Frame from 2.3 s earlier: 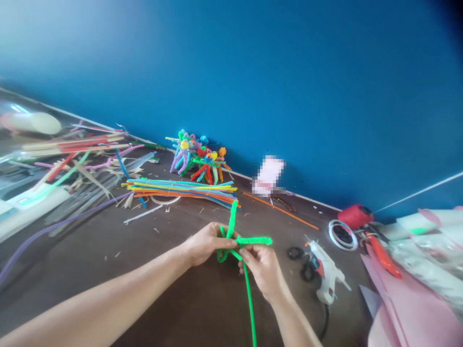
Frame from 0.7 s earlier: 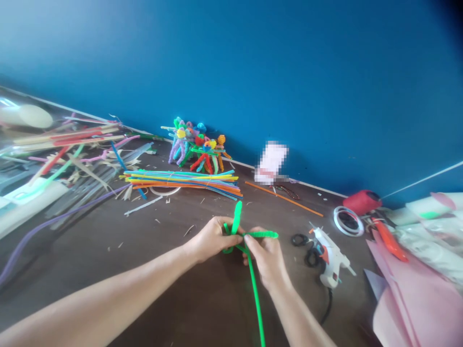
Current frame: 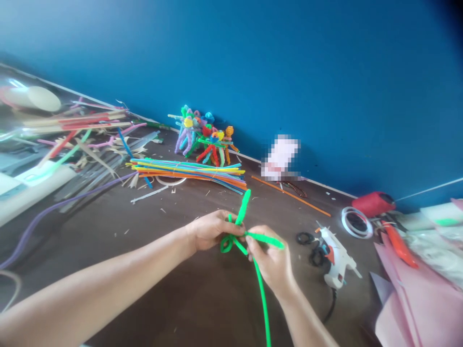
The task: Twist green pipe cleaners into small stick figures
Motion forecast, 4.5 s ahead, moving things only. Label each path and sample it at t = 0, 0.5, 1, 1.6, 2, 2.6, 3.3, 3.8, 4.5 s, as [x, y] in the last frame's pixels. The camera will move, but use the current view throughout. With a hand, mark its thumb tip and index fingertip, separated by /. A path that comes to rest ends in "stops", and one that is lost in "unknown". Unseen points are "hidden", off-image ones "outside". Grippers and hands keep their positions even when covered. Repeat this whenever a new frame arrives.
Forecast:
green pipe cleaner figure: [242, 234] [241, 238] [240, 238] [245, 235] [244, 235] [244, 235] [247, 229] [243, 222] [241, 226]
left hand: [248, 232]/[242, 233] [246, 235]/[243, 237] [245, 238]/[243, 237] [249, 233]/[246, 234] [252, 234]/[246, 232] [247, 234]/[245, 235] [251, 230]/[248, 233] [245, 220]/[241, 223] [247, 228]/[243, 231]
right hand: [248, 238]/[246, 241] [248, 241]/[244, 242] [248, 241]/[245, 244] [251, 233]/[251, 239] [251, 233]/[250, 236] [250, 236]/[250, 241] [256, 228]/[251, 241] [263, 229]/[267, 210] [252, 234]/[246, 228]

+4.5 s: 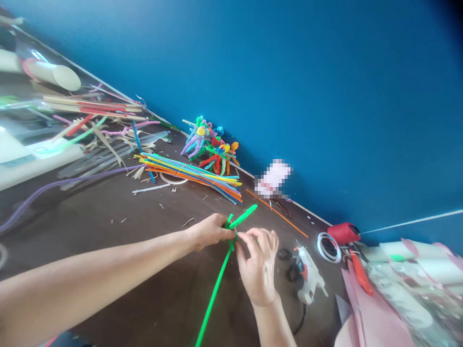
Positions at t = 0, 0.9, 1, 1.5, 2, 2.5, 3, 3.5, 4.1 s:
green pipe cleaner figure: [234, 232] [237, 233] [238, 232] [239, 235] [242, 246] [238, 231] [235, 229] [238, 236] [235, 244]
left hand: [239, 235]/[234, 237] [239, 238]/[234, 242] [238, 240]/[233, 243] [236, 241]/[229, 242] [239, 248]/[240, 248] [243, 234]/[241, 236] [237, 229]/[233, 231] [235, 241]/[231, 242] [233, 251]/[228, 253]
right hand: [242, 241]/[238, 235] [245, 241]/[242, 241] [245, 240]/[243, 241] [247, 241]/[245, 243] [247, 245]/[247, 245] [247, 237]/[250, 241] [241, 239]/[237, 237] [244, 244]/[239, 242] [241, 250]/[238, 252]

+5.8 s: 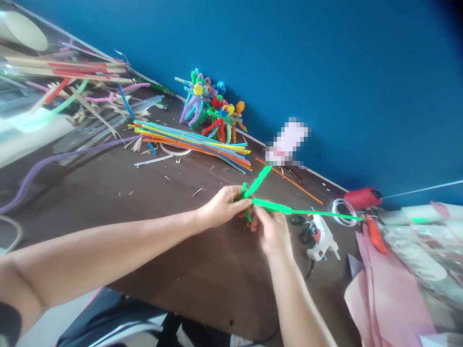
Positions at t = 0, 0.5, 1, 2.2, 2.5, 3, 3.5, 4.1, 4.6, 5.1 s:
green pipe cleaner figure: [250, 200] [247, 197] [249, 213] [248, 200] [248, 201] [250, 204] [250, 212] [250, 202] stops
left hand: [255, 201]/[253, 206] [244, 201]/[239, 207] [248, 219]/[247, 223] [247, 203]/[245, 208] [250, 203]/[249, 206] [243, 207]/[244, 209] [249, 219]/[248, 219] [259, 204]/[254, 207] [246, 204]/[243, 205] [245, 205]/[242, 208]
right hand: [255, 204]/[252, 214] [250, 212]/[246, 208] [257, 213]/[255, 215] [253, 211]/[249, 208] [257, 211]/[253, 208] [254, 213]/[250, 212] [256, 214]/[256, 214] [257, 206]/[256, 209] [252, 212]/[249, 213] [254, 212]/[250, 218]

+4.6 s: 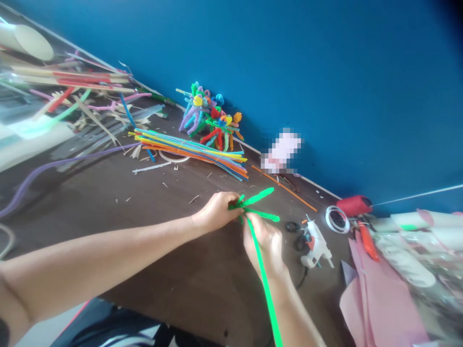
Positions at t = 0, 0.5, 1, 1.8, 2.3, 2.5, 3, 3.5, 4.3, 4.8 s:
green pipe cleaner figure: [245, 207] [244, 207] [246, 210] [246, 218] [246, 210] [244, 208] [245, 206] [246, 208] [242, 206] [243, 214]
left hand: [242, 211]/[239, 212] [241, 212]/[238, 215] [239, 211]/[241, 214] [245, 225]/[244, 225] [250, 211]/[245, 210] [250, 208]/[246, 210] [246, 206]/[247, 207] [248, 209]/[247, 213] [239, 208]/[238, 211] [239, 215]/[242, 215]
right hand: [248, 219]/[245, 220] [249, 218]/[246, 225] [253, 220]/[249, 216] [251, 217]/[250, 217] [252, 211]/[255, 216] [250, 211]/[249, 213] [254, 214]/[249, 212] [253, 217]/[248, 215] [246, 224]/[239, 216] [255, 219]/[251, 230]

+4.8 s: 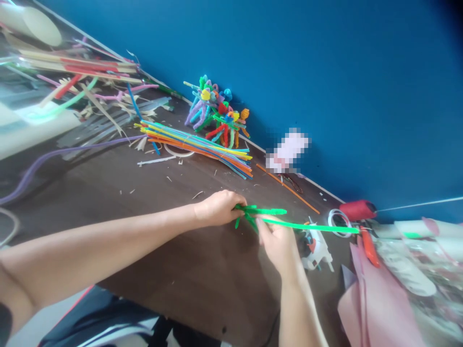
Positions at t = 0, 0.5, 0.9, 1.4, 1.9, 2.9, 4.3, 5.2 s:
green pipe cleaner figure: [247, 212] [249, 219] [248, 199] [249, 202] [250, 206] [252, 210] [250, 200] [252, 207]
left hand: [242, 213]/[245, 214] [250, 225]/[249, 226] [253, 200]/[244, 203] [251, 202]/[245, 205] [247, 209]/[249, 208] [255, 215]/[249, 214] [251, 201]/[249, 199] [255, 210]/[252, 210]
right hand: [259, 218]/[254, 229] [255, 214]/[252, 218] [255, 212]/[250, 210] [256, 216]/[250, 209] [252, 217]/[245, 217] [256, 215]/[260, 224] [256, 213]/[251, 202] [253, 216]/[246, 218]

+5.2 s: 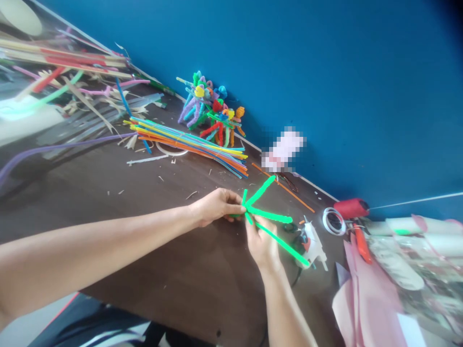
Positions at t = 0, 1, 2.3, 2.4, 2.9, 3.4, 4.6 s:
green pipe cleaner figure: [247, 207] [246, 208] [244, 206] [245, 208] [243, 223] [245, 223] [257, 206]
left hand: [250, 210]/[247, 210] [246, 209]/[241, 208] [237, 206]/[242, 206] [237, 209]/[242, 209] [237, 226]/[240, 225] [241, 228]/[244, 225] [244, 212]/[254, 197]
right hand: [248, 216]/[241, 218] [246, 221]/[239, 220] [256, 212]/[254, 225] [258, 215]/[259, 234] [253, 219]/[249, 223] [246, 217]/[250, 225] [263, 214]/[260, 216]

